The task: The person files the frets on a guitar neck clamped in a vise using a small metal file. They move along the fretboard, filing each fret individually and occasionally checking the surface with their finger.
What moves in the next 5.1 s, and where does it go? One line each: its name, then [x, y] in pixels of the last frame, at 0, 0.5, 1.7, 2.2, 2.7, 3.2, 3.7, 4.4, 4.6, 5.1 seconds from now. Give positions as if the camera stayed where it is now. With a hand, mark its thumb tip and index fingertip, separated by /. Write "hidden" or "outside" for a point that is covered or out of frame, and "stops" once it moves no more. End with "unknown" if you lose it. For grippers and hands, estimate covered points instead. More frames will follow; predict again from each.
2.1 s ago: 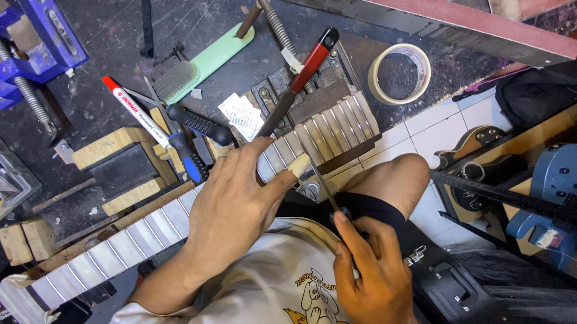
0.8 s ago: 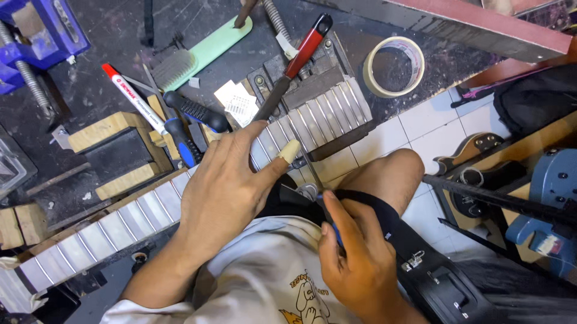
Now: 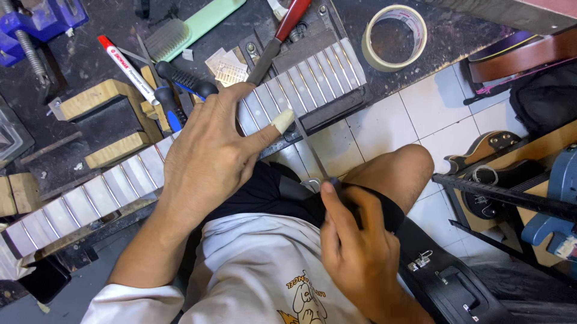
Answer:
small metal file with black and blue handle: [325, 178] [322, 169] [321, 158] [320, 154] [316, 139] [326, 175] [328, 183] [325, 170] [323, 170] [307, 150]
left hand: [260, 132]/[289, 113] [267, 133]/[291, 117] [269, 133]/[295, 119] [270, 133]/[281, 125] [263, 129]/[287, 112] [260, 130]/[295, 114] [259, 128]/[293, 108] [270, 133]/[286, 121] [266, 135]/[288, 123] [269, 135]/[282, 123]
right hand: [330, 209]/[322, 184] [330, 197]/[322, 172] [340, 189]/[330, 160] [343, 189]/[333, 157] [334, 174]/[325, 140] [340, 205]/[336, 176] [340, 208]/[337, 180] [343, 202]/[340, 172] [335, 206]/[330, 179] [320, 187]/[314, 156]

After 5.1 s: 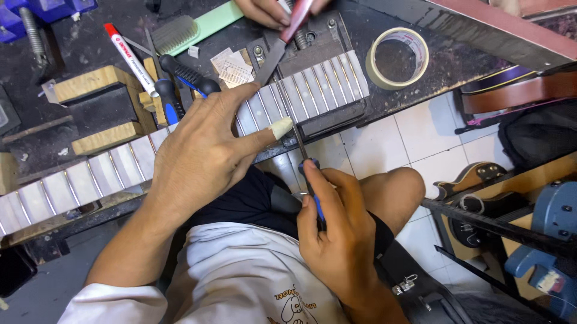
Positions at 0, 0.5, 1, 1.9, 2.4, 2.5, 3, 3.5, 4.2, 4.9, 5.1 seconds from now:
small metal file with black and blue handle: [304, 157] [273, 149] [250, 146] [262, 158] [258, 158] [256, 159] [254, 157] [255, 157] [256, 159] [270, 156] [271, 155]
left hand: [266, 138]/[281, 127] [266, 144]/[250, 140] [264, 155]/[255, 133] [270, 156]/[258, 124] [270, 154]/[255, 129] [271, 155]/[258, 126] [270, 154]/[255, 129] [270, 155]/[255, 127] [269, 155]/[253, 129] [272, 177]/[268, 121] [290, 200]/[273, 118]
right hand: [314, 195]/[310, 163] [284, 181]/[297, 150] [268, 157]/[280, 155] [265, 156]/[268, 142] [265, 160]/[268, 144] [265, 159]/[265, 143] [267, 156]/[264, 141] [269, 159]/[266, 143] [268, 159]/[266, 141] [272, 147]/[269, 143] [273, 147]/[271, 144]

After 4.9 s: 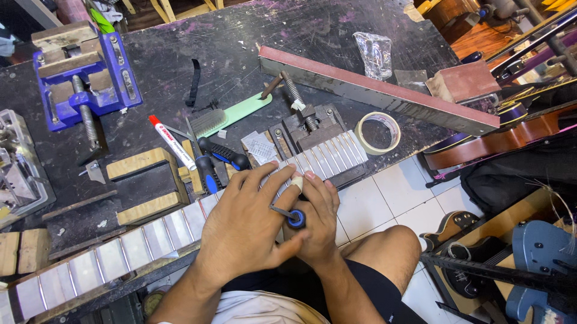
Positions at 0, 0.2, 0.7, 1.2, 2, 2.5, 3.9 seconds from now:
small metal file with black and blue handle: [291, 216] [292, 215] [292, 212] [282, 209] [286, 216] [375, 225] [332, 244]
left hand: [303, 232]/[296, 186] [317, 252]/[298, 184] [316, 258]/[301, 180] [307, 229]/[296, 186] [313, 221]/[295, 186] [307, 214]/[284, 177] [270, 213]/[291, 197]
right hand: [294, 208]/[289, 204] [294, 207]/[290, 205] [298, 205]/[293, 205] [289, 205]/[285, 209] [293, 212]/[287, 214] [349, 229]/[351, 227] [344, 276]/[342, 250]

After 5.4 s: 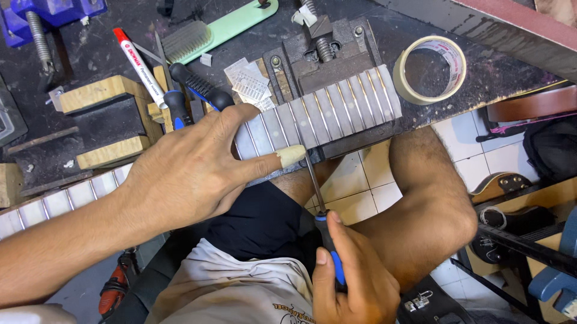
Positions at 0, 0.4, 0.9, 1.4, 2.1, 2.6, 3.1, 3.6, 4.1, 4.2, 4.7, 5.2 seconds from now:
small metal file with black and blue handle: [322, 211] [317, 189] [304, 158] [319, 201] [311, 181] [313, 192] [307, 163] [314, 195] [313, 179] [313, 180] [328, 217] [313, 177]
left hand: [251, 169]/[290, 153] [246, 168]/[287, 151] [241, 158]/[284, 141] [237, 152]/[290, 131] [236, 154]/[285, 130] [246, 158]/[289, 138] [236, 154]/[286, 130] [246, 161]/[284, 147] [242, 158]/[296, 142] [246, 159]/[295, 141] [237, 158]/[286, 146] [231, 153]/[293, 139]
right hand: [329, 247]/[333, 219] [330, 229]/[336, 200] [305, 207]/[309, 162] [328, 237]/[326, 202] [314, 220]/[317, 179] [319, 240]/[317, 197] [313, 217]/[311, 174] [324, 232]/[319, 196] [326, 226]/[328, 190] [323, 224]/[324, 184] [346, 245]/[341, 210] [331, 219]/[326, 187]

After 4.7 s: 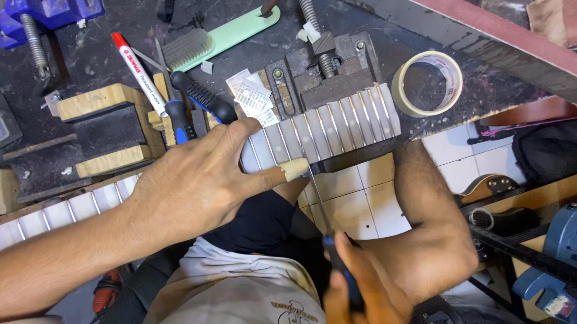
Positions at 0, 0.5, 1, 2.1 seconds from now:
small metal file with black and blue handle: [328, 232] [314, 195] [322, 199] [323, 216]
left hand: [238, 173]/[287, 162] [233, 167]/[295, 156] [250, 177]/[296, 161] [238, 171]/[278, 167]
right hand: [345, 261]/[340, 225] [332, 237]/[327, 205] [335, 250]/[336, 210] [336, 265]/[335, 235]

